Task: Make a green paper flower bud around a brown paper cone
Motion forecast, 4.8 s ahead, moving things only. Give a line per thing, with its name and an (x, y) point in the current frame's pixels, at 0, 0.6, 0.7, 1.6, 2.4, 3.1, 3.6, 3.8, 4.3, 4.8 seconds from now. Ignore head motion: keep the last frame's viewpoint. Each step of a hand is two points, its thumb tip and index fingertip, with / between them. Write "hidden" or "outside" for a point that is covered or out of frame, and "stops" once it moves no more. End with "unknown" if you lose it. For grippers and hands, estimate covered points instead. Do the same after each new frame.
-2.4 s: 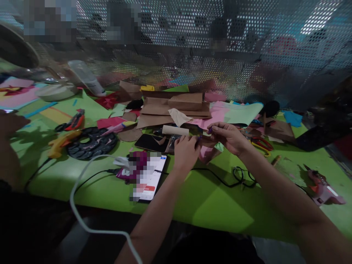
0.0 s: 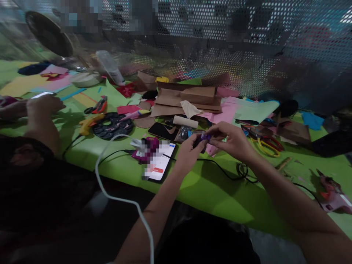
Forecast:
small bag of purple clay: (202, 139) (203, 147) (202, 147) (202, 151) (201, 149) (198, 144) (197, 145) (197, 145) hidden hidden
left hand: (207, 140)/(207, 137) (205, 142)/(206, 144) (205, 143)/(205, 145) (206, 145)/(205, 147) (203, 143)/(202, 141) (207, 144)/(204, 139) (207, 144)/(204, 142) (205, 143)/(202, 144) (204, 147)/(201, 148) (202, 143)/(200, 143)
right hand: (208, 141)/(205, 136) (206, 143)/(203, 142) (207, 144)/(205, 143) (206, 146)/(206, 145) (211, 133)/(213, 129) (206, 139)/(207, 136) (207, 141)/(206, 138) (206, 141)/(207, 139) (215, 127)/(215, 123) (216, 126)/(219, 128)

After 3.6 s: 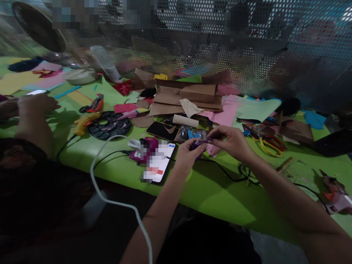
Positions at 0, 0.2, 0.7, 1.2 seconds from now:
right hand: (209, 141)/(207, 138) (207, 141)/(208, 139) (217, 127)/(216, 122) (218, 126)/(220, 128)

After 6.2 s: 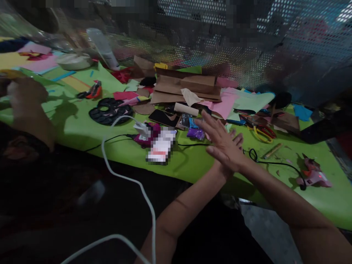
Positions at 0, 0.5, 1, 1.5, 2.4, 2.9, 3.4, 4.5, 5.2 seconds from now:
small purple clay ball: hidden hidden (222, 138) (224, 138) (246, 126) (251, 122) (255, 120) (252, 122) (249, 122)
green paper bud on brown cone: hidden hidden hidden hidden (228, 127) (224, 129) (229, 129) (234, 131) (234, 131)
left hand: (226, 135)/(232, 125) (215, 133)/(229, 125) (207, 127)/(227, 122) (216, 124)/(230, 124) (226, 124)/(228, 126) (224, 134)/(220, 128) (234, 134)/(231, 125) (239, 133)/(238, 128) (239, 133)/(237, 129)
right hand: (206, 150)/(197, 121) (216, 124)/(208, 102) (223, 140)/(218, 135) (226, 137)/(225, 137) (245, 127)/(244, 125) (249, 124)/(250, 121) (256, 121)/(255, 118) (253, 123)/(250, 121) (249, 123)/(247, 122)

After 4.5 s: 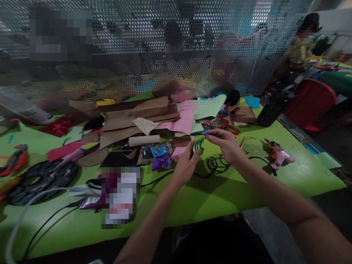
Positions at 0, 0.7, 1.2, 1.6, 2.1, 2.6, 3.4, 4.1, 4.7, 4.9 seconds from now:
small purple clay ball: (206, 135) (204, 135) (205, 133) (207, 135) (205, 137) (206, 135) (208, 133) (208, 134) (202, 129) (205, 134)
green paper bud on brown cone: (197, 147) (197, 146) (196, 146) (202, 146) (201, 148) (197, 147) (199, 149) (199, 150) (186, 145) (187, 155)
left hand: (201, 149)/(201, 141) (202, 148)/(201, 143) (200, 147)/(200, 142) (200, 148)/(201, 143) (201, 149)/(199, 143) (200, 148)/(200, 141) (197, 146)/(203, 144) (197, 145)/(207, 148) (197, 148)/(197, 147) (200, 153)/(195, 150)
right hand: (206, 137)/(205, 133) (204, 137)/(204, 135) (205, 139)/(202, 130) (207, 139)/(205, 133) (205, 140)/(204, 137) (206, 138)/(205, 132) (209, 137)/(207, 128) (209, 135)/(207, 133) (209, 132)/(206, 129) (211, 131)/(207, 130)

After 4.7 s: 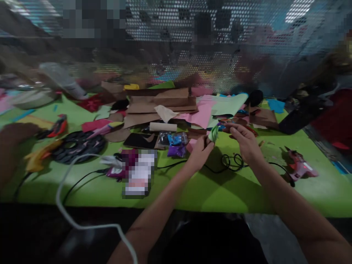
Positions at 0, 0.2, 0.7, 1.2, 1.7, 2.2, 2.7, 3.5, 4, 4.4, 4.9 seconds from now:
small bag of purple clay: (177, 151) (177, 151) (180, 152) (178, 148) (176, 142) (171, 145) (172, 149) (173, 152) (175, 152) stops
small purple clay ball: (219, 125) (221, 130) (227, 145) stops
green paper bud on brown cone: (212, 135) (208, 146) (217, 151) (217, 151) (217, 151) (217, 151) hidden hidden hidden hidden hidden
left hand: (212, 143)/(211, 141) (213, 148)/(208, 144) (179, 155)/(181, 145) (174, 153)/(179, 143) (177, 146)/(174, 137) (171, 147)/(166, 141) (174, 150)/(169, 148) (181, 152)/(173, 150) (181, 154)/(178, 148) (184, 153)/(180, 148) (183, 152)/(180, 150)
right hand: (229, 128)/(225, 126) (230, 128)/(225, 127) (228, 130)/(225, 129) (227, 132)/(224, 130) (209, 147)/(203, 141) (182, 146)/(181, 147) (184, 140)/(182, 138) (181, 147)/(177, 147) (183, 148)/(178, 149) (184, 149)/(179, 150) (185, 147)/(181, 146)

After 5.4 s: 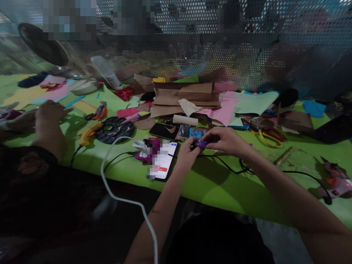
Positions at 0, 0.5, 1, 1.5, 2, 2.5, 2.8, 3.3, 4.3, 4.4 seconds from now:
left hand: (202, 147)/(201, 144) (203, 147)/(202, 146) (201, 140)/(200, 143) (202, 141)/(200, 141) (204, 141)/(200, 142) (203, 142)/(199, 142) (202, 141)/(198, 142) (203, 144)/(197, 142) (202, 143)/(196, 138) (205, 146)/(197, 138)
right hand: (205, 146)/(201, 143) (206, 144)/(202, 144) (206, 142)/(206, 141) (206, 143)/(201, 142) (206, 142)/(205, 139) (207, 140)/(205, 136) (207, 140)/(205, 137) (205, 142)/(204, 140) (214, 126)/(218, 132) (211, 126)/(214, 133)

